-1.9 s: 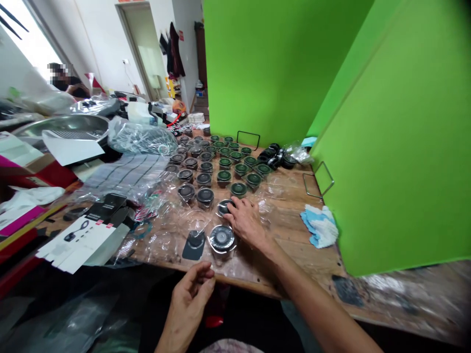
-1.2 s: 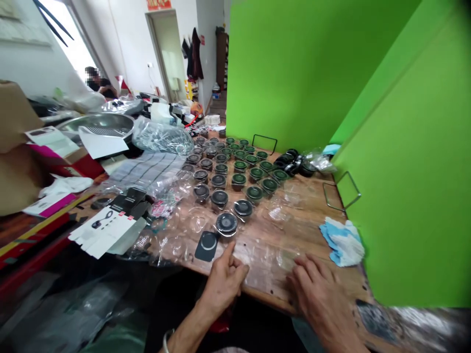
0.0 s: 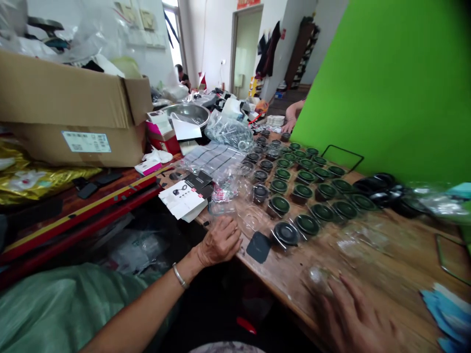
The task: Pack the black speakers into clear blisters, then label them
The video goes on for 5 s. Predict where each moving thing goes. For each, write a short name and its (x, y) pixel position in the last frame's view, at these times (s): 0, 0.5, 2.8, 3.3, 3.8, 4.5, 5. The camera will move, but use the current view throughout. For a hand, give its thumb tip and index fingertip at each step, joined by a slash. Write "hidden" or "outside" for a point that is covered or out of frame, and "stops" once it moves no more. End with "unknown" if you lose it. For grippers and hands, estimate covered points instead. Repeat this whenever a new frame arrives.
blue and white cloth: (449, 316) (449, 316) (449, 316) (449, 316) (449, 316) (449, 316) (461, 311)
round black speaker: hidden hidden hidden hidden (454, 204) (394, 305) (373, 292)
round black speaker: hidden hidden hidden hidden outside outside (429, 324)
clear plastic blister: (319, 279) (312, 278) (345, 263) stops
right hand: (327, 301)/(329, 281) (325, 306)/(325, 285) (358, 187)/(363, 185) (365, 192)/(368, 191) (455, 220)/(455, 216) (437, 331)/(416, 306) outside/(462, 313)

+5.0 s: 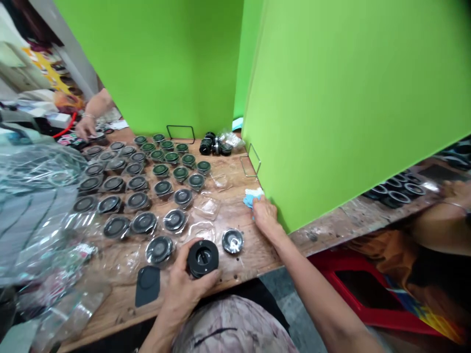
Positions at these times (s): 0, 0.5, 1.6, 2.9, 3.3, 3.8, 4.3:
blue and white cloth: (253, 198) (226, 295) (266, 222) (218, 256) (269, 213) stops
round black speaker: (202, 259) hidden (202, 233) (198, 232) stops
round black speaker: (233, 241) (233, 241) (238, 240) hidden (208, 250) (223, 228) (234, 222)
clear plastic blister: (208, 206) (208, 206) (208, 206) (208, 206) (208, 206) (234, 229) (239, 228)
left hand: (215, 269)/(199, 241) (237, 292)/(236, 267) (230, 254)/(226, 225) (225, 244)/(228, 255) (200, 241)/(207, 231) (228, 232)/(225, 214) (241, 232)/(242, 219)
right hand: (257, 205)/(253, 200) (230, 271)/(229, 266) (239, 255)/(231, 228) (228, 257)/(219, 250) (226, 213)/(220, 205) (244, 251)/(232, 244) (256, 231)/(249, 226)

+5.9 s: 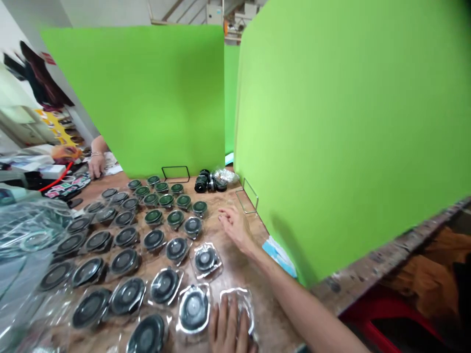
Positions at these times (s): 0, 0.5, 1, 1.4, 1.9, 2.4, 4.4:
blue and white cloth: (280, 256) (280, 256) (280, 256) (280, 256) (275, 278) (273, 244) (265, 247)
round black speaker: hidden hidden (223, 209) (230, 332) (226, 339) (216, 334) (229, 285)
clear plastic blister: (237, 308) (236, 305) (234, 303) (244, 321) outside stops
right hand: (221, 216)/(217, 211) (204, 187)/(206, 181) (219, 210)/(223, 199) (251, 341)/(237, 310) (282, 282)/(270, 270) (266, 275)/(263, 256) (264, 318)/(262, 293)

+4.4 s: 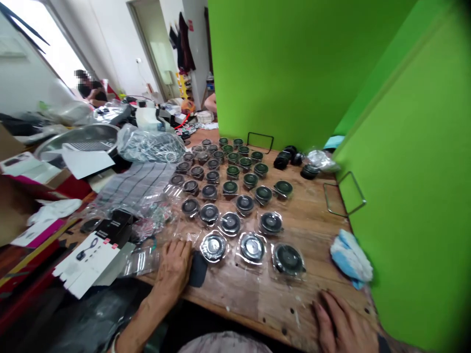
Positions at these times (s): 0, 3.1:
clear plastic blister: (184, 238) (283, 304)
clear plastic blister: (141, 261) (151, 271)
left hand: (190, 250)/(192, 244) (139, 270)/(140, 252)
right hand: (317, 313)/(322, 293) (309, 307)/(312, 287)

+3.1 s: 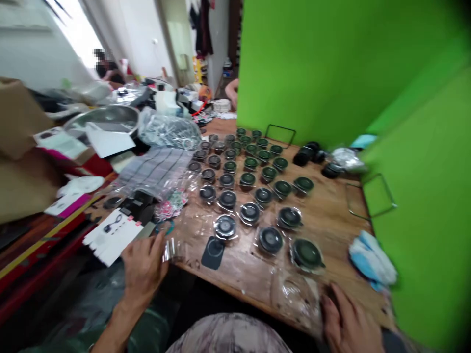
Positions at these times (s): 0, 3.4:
clear plastic blister: (172, 249) (184, 179)
left hand: (161, 247)/(162, 231) (203, 202)/(206, 195)
right hand: (324, 300)/(328, 282) (259, 151)/(260, 151)

